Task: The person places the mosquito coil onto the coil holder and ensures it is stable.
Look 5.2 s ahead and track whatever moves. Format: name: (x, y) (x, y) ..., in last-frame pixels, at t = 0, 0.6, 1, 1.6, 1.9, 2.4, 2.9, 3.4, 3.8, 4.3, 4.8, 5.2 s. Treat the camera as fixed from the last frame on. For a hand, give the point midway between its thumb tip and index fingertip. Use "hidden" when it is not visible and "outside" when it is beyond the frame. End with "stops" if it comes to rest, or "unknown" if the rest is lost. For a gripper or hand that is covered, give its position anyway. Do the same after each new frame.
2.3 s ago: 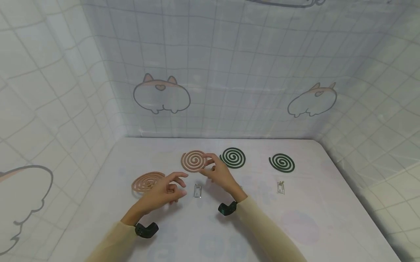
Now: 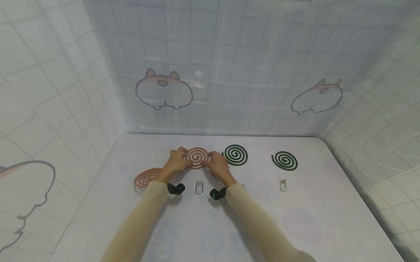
brown spiral mosquito coil: (198, 158) (198, 157) (197, 155) (199, 156) (197, 158) (197, 166) (200, 171) (199, 174) (200, 174) (200, 178) stops
left hand: (183, 157) (183, 154) (182, 151) (184, 155) (183, 157) (182, 164) (185, 169) (184, 171) (186, 175) (186, 177) stops
right hand: (199, 159) (200, 155) (200, 152) (201, 152) (200, 154) (201, 158) (201, 161) (198, 166) (202, 168) (203, 172) stops

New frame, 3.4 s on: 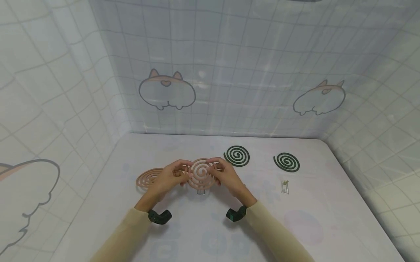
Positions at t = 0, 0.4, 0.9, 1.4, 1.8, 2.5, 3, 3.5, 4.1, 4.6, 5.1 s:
right hand: (200, 166) (204, 168) (205, 172) (205, 176) (205, 176) (199, 183) (202, 178) (200, 180) (198, 182) stops

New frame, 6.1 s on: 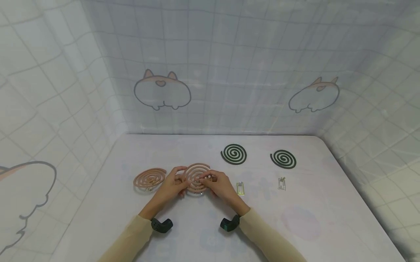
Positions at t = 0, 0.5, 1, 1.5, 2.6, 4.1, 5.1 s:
left hand: (182, 176) (184, 175) (188, 178) (187, 178) (188, 191) stops

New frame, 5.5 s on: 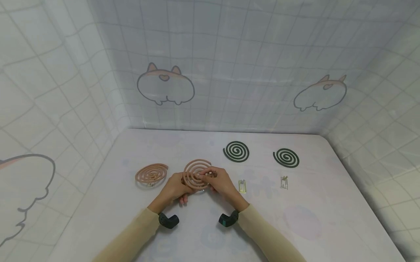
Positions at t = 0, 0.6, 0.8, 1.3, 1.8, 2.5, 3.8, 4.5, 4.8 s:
left hand: (189, 187) (189, 188) (189, 188) (189, 188) (189, 187) (187, 185) (183, 175) stops

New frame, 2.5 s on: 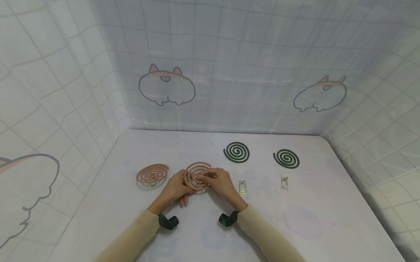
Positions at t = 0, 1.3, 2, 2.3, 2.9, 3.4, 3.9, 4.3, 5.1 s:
left hand: (188, 185) (184, 175) (184, 174) (186, 174) (208, 179) (233, 189) (236, 184) (236, 167) (227, 151)
right hand: (193, 178) (197, 177) (199, 176) (201, 174) (215, 166) (230, 161) (236, 161) (240, 160) (241, 154)

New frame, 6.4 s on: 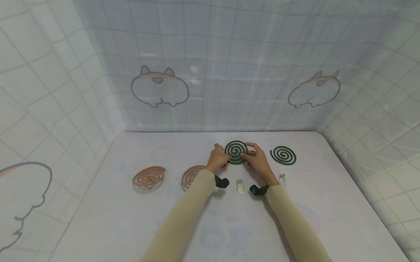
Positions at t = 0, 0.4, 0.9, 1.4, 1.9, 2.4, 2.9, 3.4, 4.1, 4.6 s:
green spiral mosquito coil: (236, 152) (238, 151) (240, 152) (243, 160) (244, 168) (245, 179) (245, 181) (244, 175) (241, 177) (242, 178)
left hand: (220, 153) (225, 148) (227, 150) (231, 157) (231, 165) (234, 174) (233, 171) (233, 170) (230, 172) (230, 170)
right hand: (238, 149) (242, 147) (240, 151) (244, 158) (245, 168) (246, 175) (246, 179) (247, 174) (243, 179) (242, 179)

